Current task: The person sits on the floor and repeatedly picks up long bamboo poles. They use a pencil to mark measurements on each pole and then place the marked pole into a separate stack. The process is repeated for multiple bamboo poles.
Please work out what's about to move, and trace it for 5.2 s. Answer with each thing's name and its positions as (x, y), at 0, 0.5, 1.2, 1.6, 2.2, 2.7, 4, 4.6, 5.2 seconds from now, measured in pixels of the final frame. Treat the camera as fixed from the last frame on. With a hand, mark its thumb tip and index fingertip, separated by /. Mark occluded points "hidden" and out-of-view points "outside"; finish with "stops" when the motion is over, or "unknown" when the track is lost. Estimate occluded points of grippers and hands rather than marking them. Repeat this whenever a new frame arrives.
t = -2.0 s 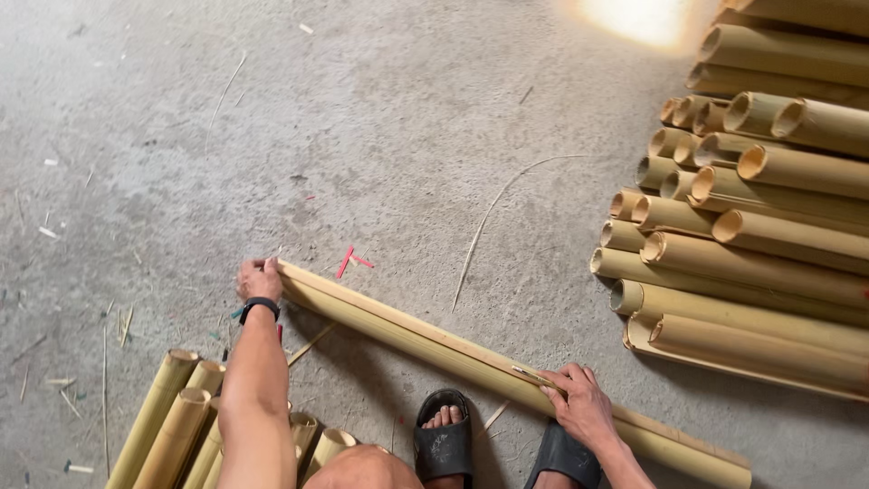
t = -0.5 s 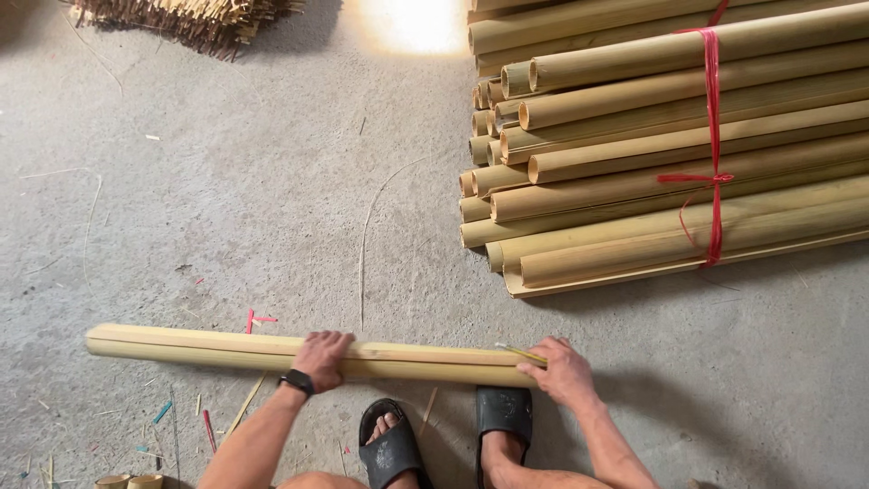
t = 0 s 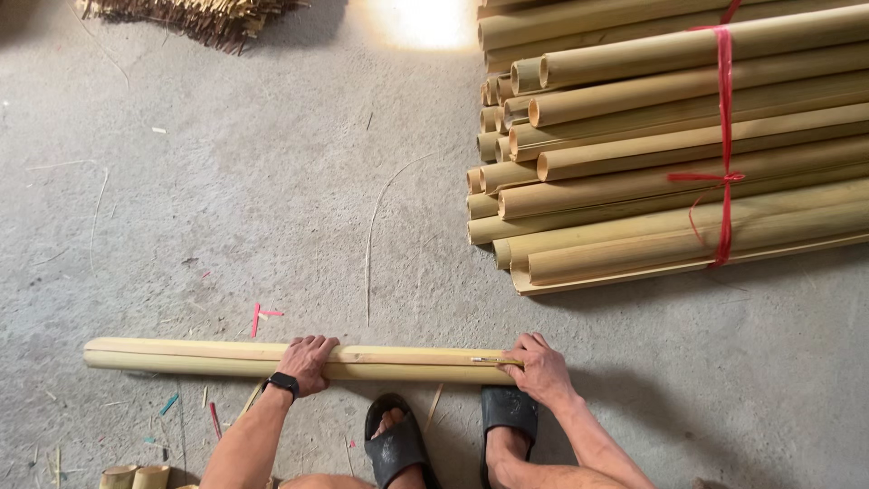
yellow and black pencil: (497, 360) (497, 361) (518, 331) (529, 314) (528, 338) (527, 344) (526, 353) stops
thin bamboo measuring stick: (310, 352) (305, 351) (313, 351) (311, 347) (318, 341) (317, 340) (334, 315) stops
left hand: (326, 380)/(335, 345) (323, 379)/(337, 342) (401, 376)/(410, 343) (389, 377)/(400, 345) (391, 383)/(403, 347) (394, 383)/(404, 347) (437, 387)/(447, 353) stops
right hand: (500, 369)/(503, 359) (497, 371)/(503, 359) (520, 87)/(520, 111) (511, 303)/(503, 334) (495, 352)/(500, 352) (496, 353)/(506, 354) stops

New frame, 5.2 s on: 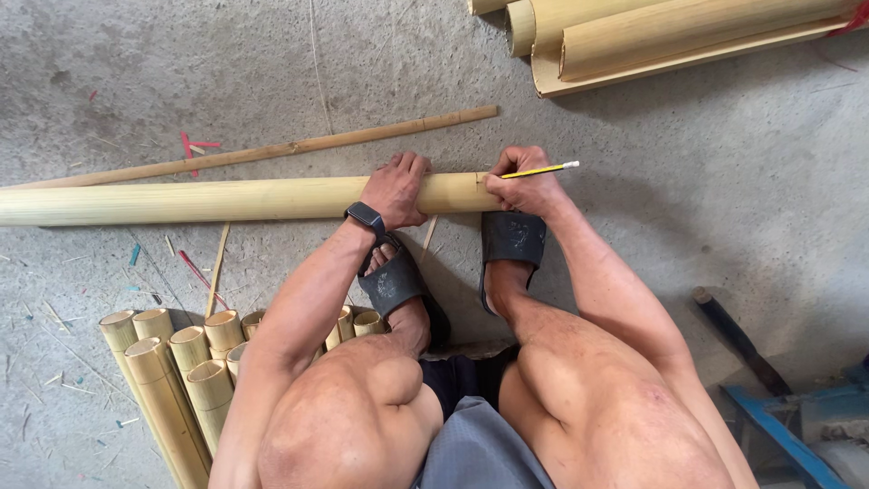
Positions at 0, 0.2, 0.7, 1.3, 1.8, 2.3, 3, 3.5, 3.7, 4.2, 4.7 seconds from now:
yellow and black pencil: (532, 171) (528, 173) (529, 177) (535, 180) (532, 180) (533, 179) (538, 173) (529, 184) (532, 181) (541, 183) (498, 211)
pale yellow bamboo pole: (244, 200) (246, 199) (248, 199) (249, 201) (250, 199) (252, 196) (255, 193) (256, 194) (253, 195) (161, 260) outside
left hand: (421, 216)/(425, 171) (425, 214)/(425, 173) (426, 215)/(425, 173) (428, 215)/(425, 175) (429, 216)/(427, 176) (433, 214)/(427, 174) (432, 216)/(433, 169) (430, 212)/(432, 172) (427, 216)/(429, 172) (345, 216)/(338, 174) (163, 414)/(115, 401)
right hand: (487, 178)/(499, 183) (487, 191)/(498, 193) (488, 191)/(499, 193) (488, 191)/(498, 193) (490, 195)/(498, 196) (490, 195)/(501, 196) (490, 182)/(502, 182) (490, 199)/(499, 201) (488, 196)/(494, 196) (486, 168)/(492, 169) (451, 212)/(459, 212)

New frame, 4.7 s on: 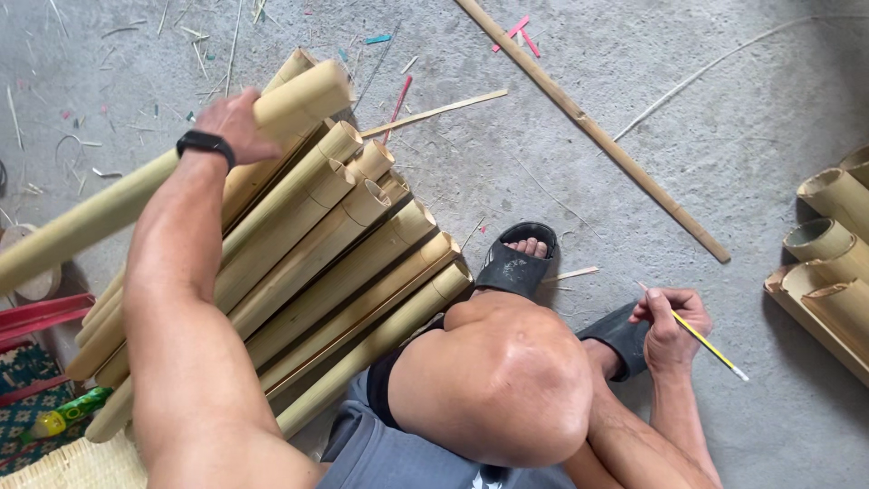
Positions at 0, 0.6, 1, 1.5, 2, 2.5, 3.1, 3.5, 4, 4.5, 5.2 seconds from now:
yellow and black pencil: (695, 333) (698, 331) outside (855, 429) (817, 413) (868, 430) (794, 395) (747, 292) (721, 295) (749, 319) (785, 357)
thin bamboo measuring stick: (550, 88) (550, 88) (592, 67) (746, 167) (746, 167) (746, 167) (746, 167) (753, 163) (680, 135) (738, 191) (721, 246)
pale yellow bamboo pole: (129, 197) (220, 238) hidden hidden hidden hidden hidden hidden hidden hidden hidden
greenish split bamboo pole: (845, 307) (845, 307) (845, 307) outside outside outside (798, 358) (817, 356) (764, 320) (775, 300) (789, 295)
tan split bamboo pole: hidden hidden hidden hidden hidden hidden hidden (675, 274) (643, 273) stops
left hand: (278, 152)/(256, 98) (298, 154)/(291, 115) (673, 203)/(704, 189) (836, 344)/outside (857, 338)/outside (615, 147)/(625, 120) (488, 132)/(514, 76) (517, 154)/(546, 123) (491, 121)/(450, 83) (494, 83)/(496, 73) (502, 68)/(498, 57)
right hand: (653, 291)/(658, 296) (676, 293)/(661, 298) outside (842, 401)/(816, 391) (799, 386)/(783, 380) (863, 401)/(833, 379) (788, 371)/(750, 361) (743, 302)/(746, 304) (728, 319)/(740, 303) (726, 329)/(745, 317) (770, 364)/(790, 362)

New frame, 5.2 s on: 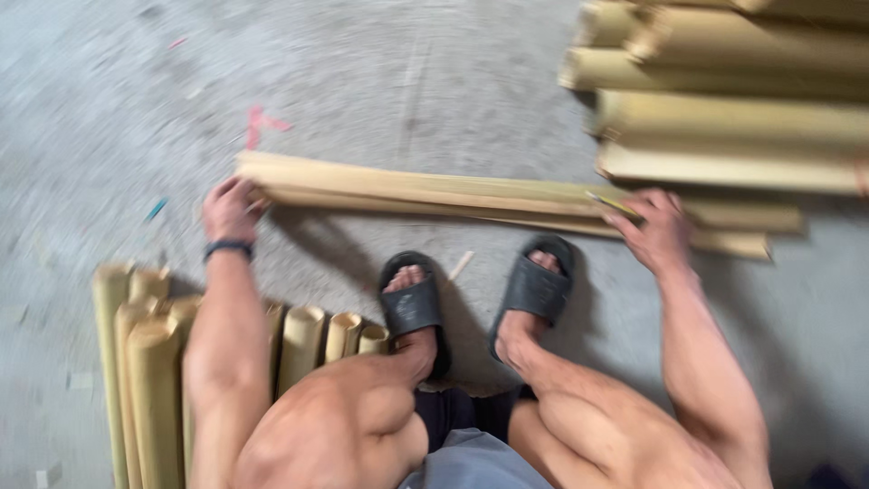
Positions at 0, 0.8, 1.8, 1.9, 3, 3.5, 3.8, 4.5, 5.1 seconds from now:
yellow and black pencil: (615, 206) (791, 222) (651, 239) (620, 240) (554, 258) (557, 259) (560, 263) (552, 259) (551, 262)
thin bamboo measuring stick: (468, 194) (511, 212) (356, 221) (333, 227) (295, 238) (293, 236) (298, 215) (310, 195) (310, 195)
greenish split bamboo pole: (523, 201) (521, 218) (353, 229) (331, 234) (301, 247) (299, 246) (301, 238) stops
left hand: (248, 182)/(241, 175) (232, 196)/(215, 189) (419, 259)/(411, 207) (436, 263)/(439, 210) (404, 266)/(417, 231) (410, 268)/(425, 230) (429, 243)/(430, 231) (440, 272)/(455, 242) (436, 263)/(453, 238)
right hand: (610, 220)/(622, 206) (751, 223)/(766, 220) (608, 256)/(631, 249) (580, 256)/(603, 250) (513, 261)/(523, 261) (516, 259)/(526, 261) (514, 261)/(521, 260) (511, 261)/(521, 262) (511, 271)/(521, 272)

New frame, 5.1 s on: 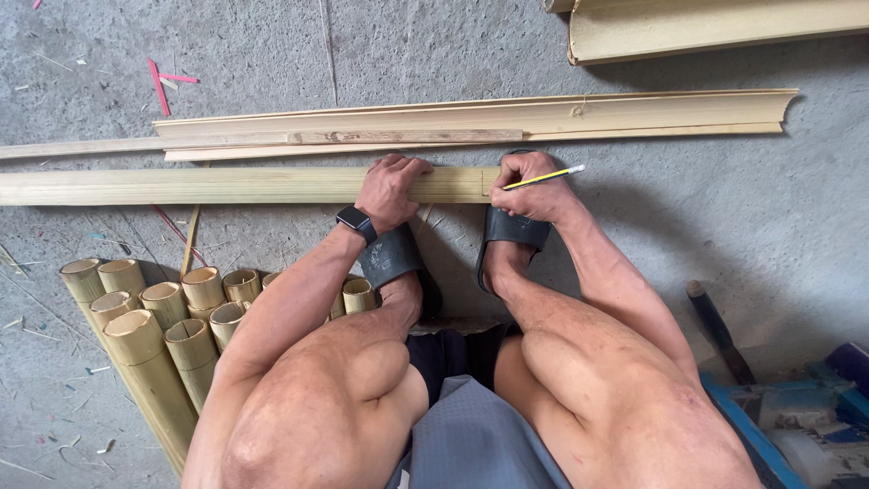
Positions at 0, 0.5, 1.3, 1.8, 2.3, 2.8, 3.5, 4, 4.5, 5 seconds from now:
yellow and black pencil: (538, 179) (552, 181) (545, 167) (538, 173) (596, 181) (546, 179) (468, 146) (524, 98) (690, 101) (630, 133)
thin bamboo measuring stick: (258, 139) (258, 139) (258, 139) (258, 139) (258, 139) (258, 139) (262, 151) (276, 108) (371, 30) (390, 84)
greenish split bamboo pole: (251, 186) (252, 191) (256, 191) (254, 188) (205, 217) (140, 454) (165, 444) stops
tan split bamboo pole: (478, 124) (478, 124) (478, 124) (478, 124) (478, 124) (478, 124) (478, 124) (471, 135) (466, 92) (490, 113)
left hand: (413, 199)/(427, 168) (422, 215)/(427, 165) (423, 213)/(428, 168) (423, 214)/(429, 165) (363, 218)/(361, 159) (155, 375)/(85, 357) (280, 213)/(251, 179) (377, 163)/(379, 149) (324, 105)/(291, 78) (204, 126)/(172, 138)
right hand: (494, 196)/(505, 196) (497, 185)/(507, 184) (495, 172)/(505, 174) (494, 189)/(504, 188) (542, 167)/(545, 166) (493, 175)/(500, 176) (478, 154)/(474, 127) (534, 102)/(539, 91) (661, 126)/(696, 121) (599, 156)/(612, 127)

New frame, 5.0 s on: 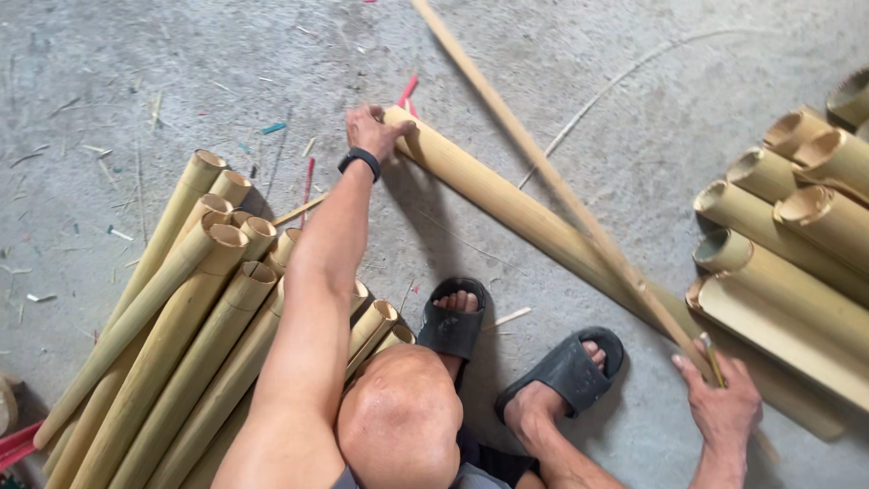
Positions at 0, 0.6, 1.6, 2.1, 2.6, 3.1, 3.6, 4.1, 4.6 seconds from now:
yellow and black pencil: (714, 364) (737, 357) (732, 357) (728, 356) (734, 356) (704, 359) (682, 338) (584, 282) (695, 339)
thin bamboo measuring stick: (577, 208) (593, 262) (597, 264) (594, 272) (582, 286) (564, 288) (537, 262) (483, 217) (413, 201)
tan split bamboo pole: (604, 272) (607, 258) (607, 261) (603, 267) (586, 288) (566, 291) (538, 265) (495, 226) (413, 210)
left hand: (410, 127)/(379, 115) (400, 139)/(380, 122) (397, 135)/(376, 124) (397, 145)/(380, 134) (384, 142)/(364, 122) (356, 143)/(336, 126) (340, 123)/(305, 90) (532, 283)/(528, 254) (462, 266)/(455, 242)
right hand: (679, 364)/(701, 350) (699, 356)/(718, 346) (707, 353)/(743, 348) (695, 362)/(748, 334) (691, 339)/(712, 355) (658, 369)/(692, 341) (645, 352)/(685, 334) (559, 299)/(588, 292) (675, 319)/(643, 312)

